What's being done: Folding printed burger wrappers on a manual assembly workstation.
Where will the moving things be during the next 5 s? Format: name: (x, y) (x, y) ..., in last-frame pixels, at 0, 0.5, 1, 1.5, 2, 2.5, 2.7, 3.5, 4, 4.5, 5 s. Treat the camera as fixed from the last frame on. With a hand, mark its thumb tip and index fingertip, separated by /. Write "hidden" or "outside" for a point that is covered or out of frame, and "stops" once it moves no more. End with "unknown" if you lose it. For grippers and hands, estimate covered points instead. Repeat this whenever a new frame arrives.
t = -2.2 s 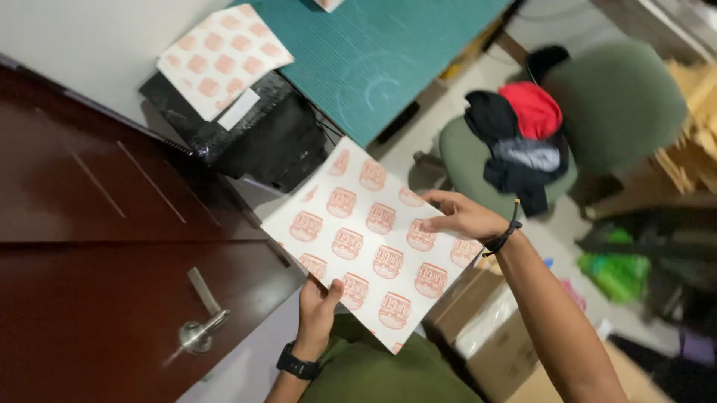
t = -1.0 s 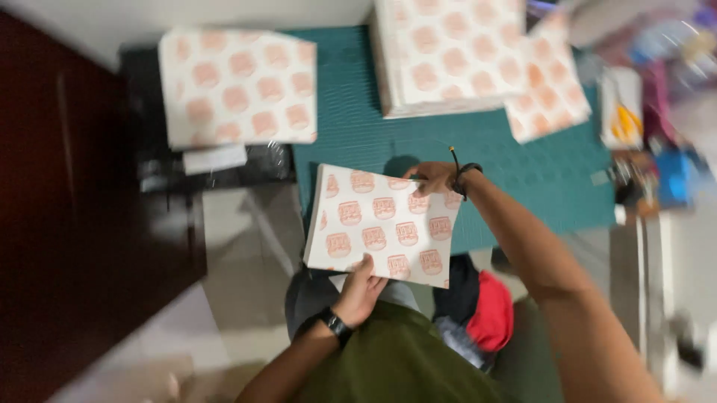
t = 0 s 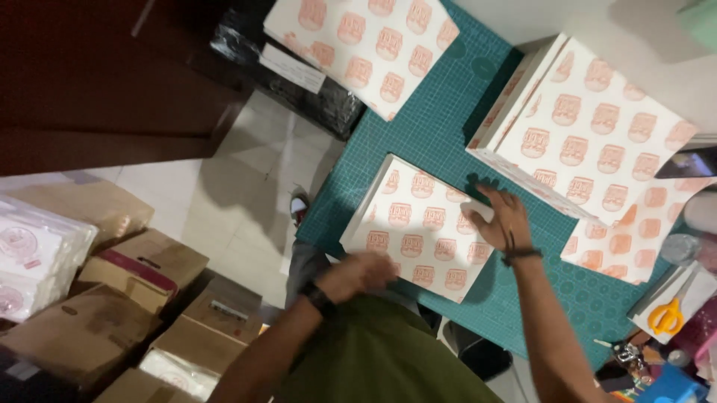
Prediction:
thin stack of printed burger wrappers: (364, 39) (366, 18) (370, 17) outside (385, 163) (463, 311) (453, 284) (454, 253) (470, 245) (457, 232) (455, 243)
left hand: (399, 259)/(395, 264) (302, 15)/outside (305, 26)/outside (300, 28)/outside (276, 193)/(269, 135) (358, 278)/(357, 202) (378, 270)/(385, 237) (398, 219)/(386, 215) (401, 218)/(388, 214) (398, 230)/(394, 193) (399, 221)/(387, 195)
right hand: (470, 215)/(477, 187) (473, 306)/(481, 299) (455, 341)/(462, 336) (471, 271)/(481, 263) (448, 264)/(444, 216) (505, 355)/(517, 331) (481, 318)/(489, 298) (495, 309)/(513, 296) (490, 286)/(496, 290) (476, 275)/(499, 276) (489, 288)/(517, 283)

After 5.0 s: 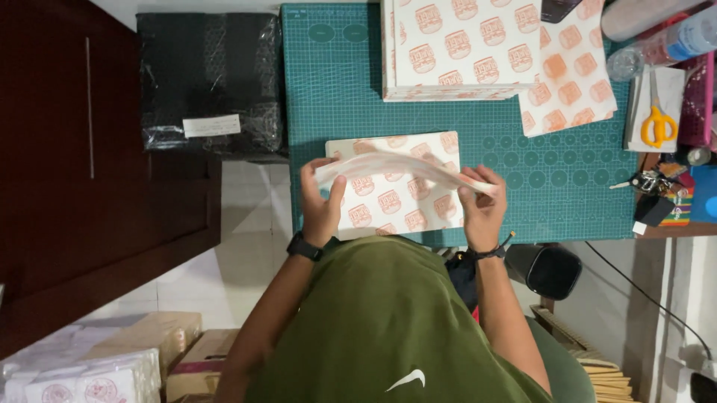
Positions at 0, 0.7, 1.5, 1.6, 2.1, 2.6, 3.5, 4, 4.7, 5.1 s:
thick stack of printed burger wrappers: (393, 193) (393, 193) (393, 193) (393, 193) (393, 193) (389, 166) (429, 147) (413, 155) (419, 165) (417, 157)
thin stack of printed burger wrappers: (401, 166) (401, 166) (409, 189) (411, 194) (402, 190) (395, 186) hidden hidden hidden hidden
left hand: (345, 175)/(327, 163) (335, 167)/(331, 167) (339, 182)/(336, 178) (352, 184)/(346, 178) (349, 180)/(341, 176) (342, 191)/(329, 180) (353, 198)/(334, 181) (349, 223)/(338, 199) (343, 181)/(334, 163) (342, 181)/(332, 169)
right hand: (457, 186)/(478, 169) (458, 181)/(470, 183) (473, 191)/(483, 190) (471, 186)/(482, 184) (450, 167)/(457, 157) (434, 161)/(447, 153) (436, 181)/(453, 171) (443, 208)/(454, 201) (442, 159)/(450, 157) (441, 158)/(452, 158)

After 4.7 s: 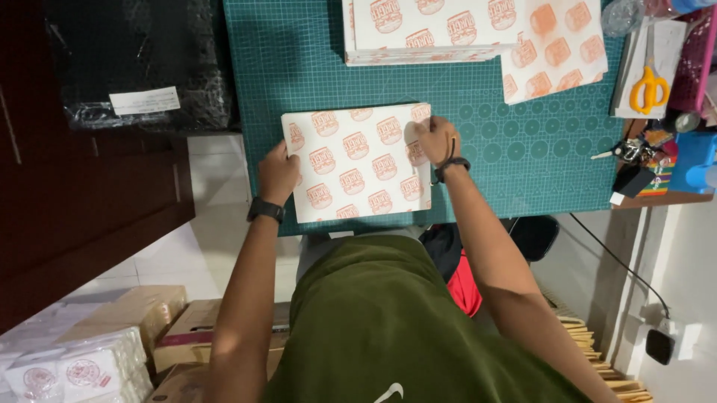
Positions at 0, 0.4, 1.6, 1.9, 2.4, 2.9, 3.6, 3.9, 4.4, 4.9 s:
thick stack of printed burger wrappers: (358, 163) (357, 148) (408, 170) (406, 180) (426, 187) (501, 158) (513, 149) (495, 154) (481, 154) (476, 151)
single printed burger wrapper: hidden hidden hidden hidden hidden (311, 144) (329, 160) (326, 160) (327, 164) (359, 167)
left hand: (300, 159)/(291, 138) (301, 159)/(291, 144) (312, 164)/(288, 151) (311, 165)/(288, 151) (310, 166)/(287, 152) (354, 162)/(336, 149) (326, 171)/(301, 158) (328, 168)/(301, 157) (324, 162)/(310, 161) (305, 125)/(338, 147)
right hand: (415, 128)/(426, 124) (414, 127)/(428, 125) (406, 188)/(425, 197) (403, 185)/(417, 192) (413, 186)/(418, 189) (442, 185)/(447, 185) (495, 183)/(498, 181) stops

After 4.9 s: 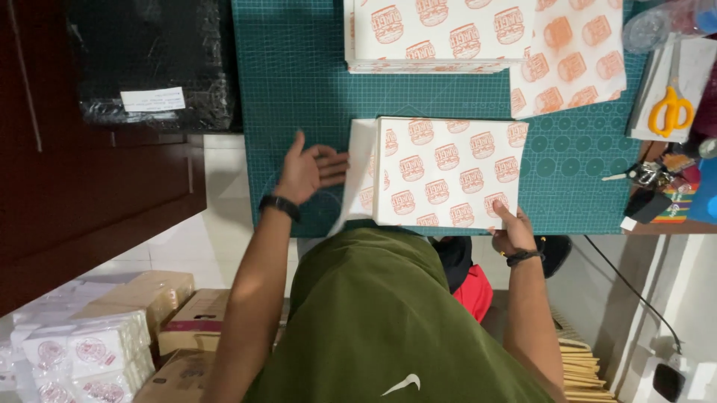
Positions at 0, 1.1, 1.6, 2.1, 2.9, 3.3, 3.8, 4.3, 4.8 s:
thick stack of printed burger wrappers: (449, 174) (448, 176) (459, 180) (447, 172) (464, 183) (463, 180) (463, 177) (477, 177) (477, 177)
single printed burger wrapper: (354, 174) (328, 178) (324, 167) (287, 160) (290, 223) (354, 209) (416, 210) (458, 177) (476, 184)
single printed burger wrapper: (366, 174) (364, 169) (356, 157) (303, 154) (294, 218) (349, 235) (385, 242) (413, 251) (380, 179)
left hand: (300, 130)/(333, 153) (350, 121)/(350, 131) (316, 125)/(314, 124) (203, 179)/(199, 179) (254, 206)/(250, 209) (343, 227)/(329, 229) (387, 239)/(368, 247) (403, 243)/(391, 251) (330, 160)/(321, 167)
right hand: (493, 199)/(498, 198) (494, 202)/(497, 199) (506, 209)/(509, 205) (497, 204)/(496, 198) (516, 212)/(516, 211) (515, 210)/(523, 215) (513, 207)/(548, 215) (460, 156)/(434, 114) (519, 191)/(524, 181)

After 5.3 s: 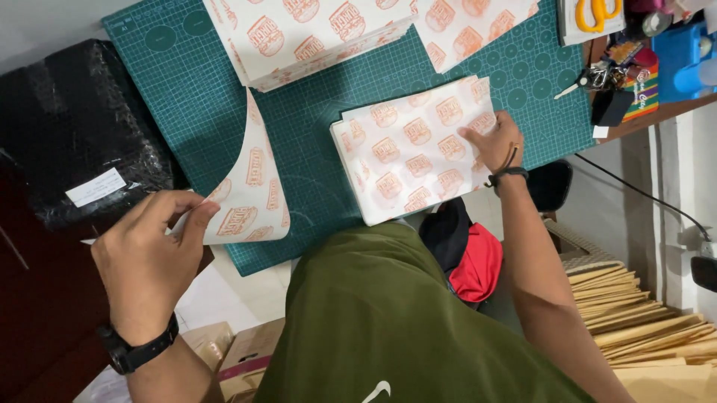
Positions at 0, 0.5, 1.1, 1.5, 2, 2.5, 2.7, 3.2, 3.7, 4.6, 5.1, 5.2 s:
thick stack of printed burger wrappers: (412, 154) (412, 154) (412, 154) (412, 154) (412, 154) (412, 154) (412, 154) (412, 154) (409, 155) (398, 151) (409, 172) (419, 176)
single printed burger wrapper: (244, 196) (244, 199) (357, 195) (394, 207) (426, 148) (418, 152) (420, 154) (425, 153) (417, 154) (406, 157) (411, 165) (417, 163)
left hand: (209, 200)/(201, 211) (214, 200)/(209, 211) (351, 244)/(334, 242) (365, 209)/(355, 212) (314, 145)/(310, 139) (357, 176)/(334, 153) (357, 178)/(334, 153) (360, 183)/(338, 154) (361, 181)/(340, 154) (360, 185)/(343, 163) stops
right hand: (461, 129)/(487, 125) (457, 130)/(491, 118) (408, 196)/(387, 121) (430, 196)/(423, 176) (472, 130)/(483, 125) (455, 132)/(466, 129) (458, 135)/(470, 131) (469, 136)/(480, 135) (455, 136)/(468, 138) (463, 133)/(478, 115) (472, 141)/(485, 116) (475, 139)/(486, 111)

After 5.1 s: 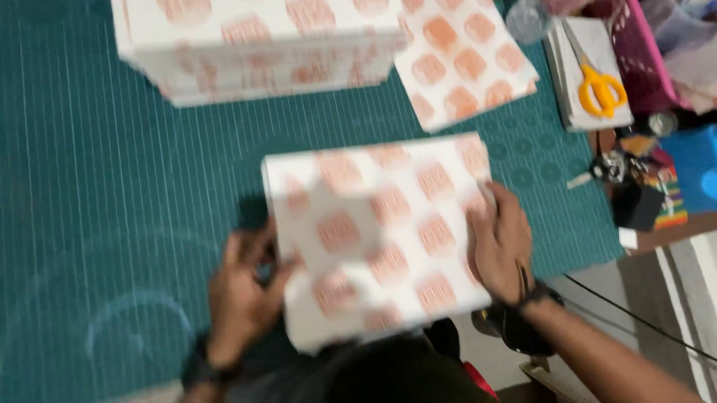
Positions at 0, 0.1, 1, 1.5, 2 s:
thick stack of printed burger wrappers: (381, 240) (392, 242) (400, 242) (394, 232) (395, 239)
single printed burger wrapper: (383, 240) (393, 238) stops
left hand: (296, 264)/(276, 220) (297, 261)/(274, 219) (337, 349)/(279, 277) (298, 348)/(282, 287) (325, 328)/(288, 288)
right hand: (478, 211)/(491, 184) (477, 215)/(492, 178) (506, 170)/(499, 145) (516, 118)/(483, 111) (498, 117)/(465, 120)

